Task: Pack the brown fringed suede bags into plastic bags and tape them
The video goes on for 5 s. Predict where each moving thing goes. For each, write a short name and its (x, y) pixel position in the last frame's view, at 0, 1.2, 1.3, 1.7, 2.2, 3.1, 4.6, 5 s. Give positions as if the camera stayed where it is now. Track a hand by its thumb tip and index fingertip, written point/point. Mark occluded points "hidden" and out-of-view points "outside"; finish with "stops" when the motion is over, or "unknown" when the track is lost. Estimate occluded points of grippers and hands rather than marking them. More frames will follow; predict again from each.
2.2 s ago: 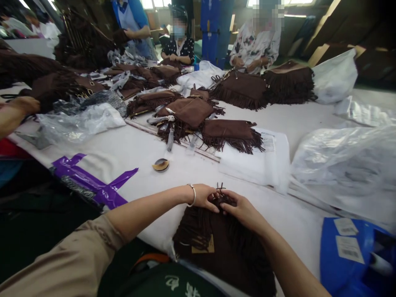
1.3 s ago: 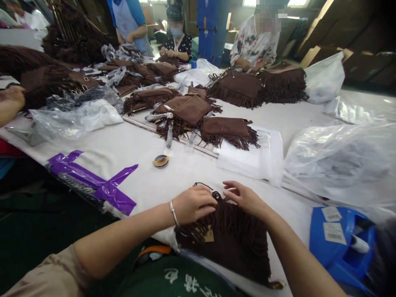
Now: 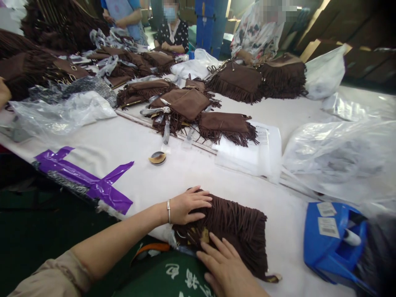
brown fringed suede bag: (224, 233) (227, 232) (227, 232) (229, 239) (221, 225) hidden hidden (208, 243)
clear plastic bag: (249, 151) (249, 151) (249, 151) (249, 151) (249, 151) (257, 154) hidden (250, 175)
left hand: (203, 217)/(214, 208) (205, 210)/(210, 209) (205, 214)/(211, 213) (200, 232)/(208, 229) (160, 162)/(160, 162) (232, 166)/(230, 167) unknown
right hand: (209, 281)/(198, 256) (230, 251)/(220, 243) (229, 259)/(219, 249) (251, 238)/(244, 214) (211, 227)/(210, 209) unknown

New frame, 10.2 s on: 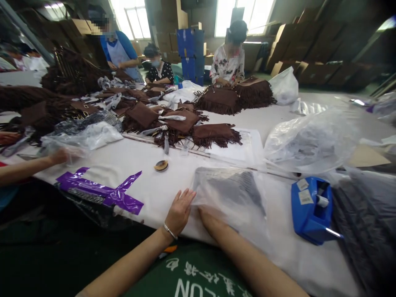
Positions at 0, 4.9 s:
left hand: (186, 207)/(195, 192) (198, 240)/(207, 237)
right hand: (196, 208)/(194, 197) (273, 252)/(261, 230)

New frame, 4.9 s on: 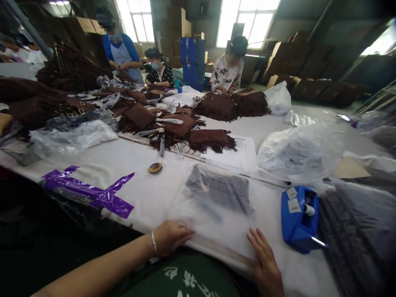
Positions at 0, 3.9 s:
left hand: (187, 246)/(196, 243) (219, 223)/(220, 227)
right hand: (262, 260)/(250, 237) (242, 213)/(229, 203)

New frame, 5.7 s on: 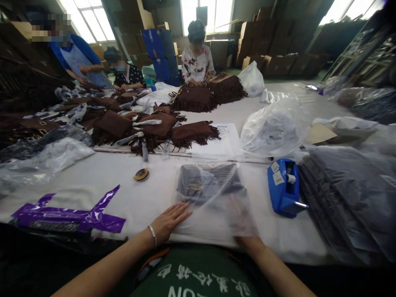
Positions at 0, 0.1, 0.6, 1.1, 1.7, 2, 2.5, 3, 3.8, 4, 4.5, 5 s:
brown fringed suede bag: (209, 183) (209, 183) (209, 183) (209, 183) (210, 204) (212, 204) (210, 201) (209, 200) (212, 203) (216, 204) (215, 204) (218, 206)
clear plastic bag: (212, 200) (213, 202) (214, 204) (213, 196) (210, 201) (214, 200) (215, 199) (214, 199) (207, 198) (207, 197) (204, 198) (203, 200)
strip of clear tape: hidden hidden hidden hidden hidden hidden (300, 197) (304, 203) (213, 179) (211, 178) hidden hidden
left hand: (172, 224)/(192, 213) (172, 224)/(192, 214) (168, 238)/(183, 219) (174, 218)/(181, 211) (178, 193)/(178, 189) (204, 194)/(202, 195) (204, 194)/(201, 193) (204, 194)/(201, 193) (199, 192)/(198, 193) (199, 192)/(198, 194) (190, 194)/(188, 191) (187, 193)/(184, 196)

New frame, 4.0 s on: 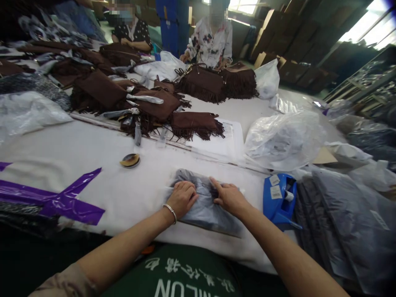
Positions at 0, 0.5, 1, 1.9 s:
left hand: (197, 196)/(195, 197) (187, 196)/(185, 192) (182, 194)/(179, 196) (183, 194)/(181, 195)
right hand: (215, 201)/(211, 178) (212, 190)/(212, 193) (186, 193)/(195, 186) (186, 194)/(187, 187)

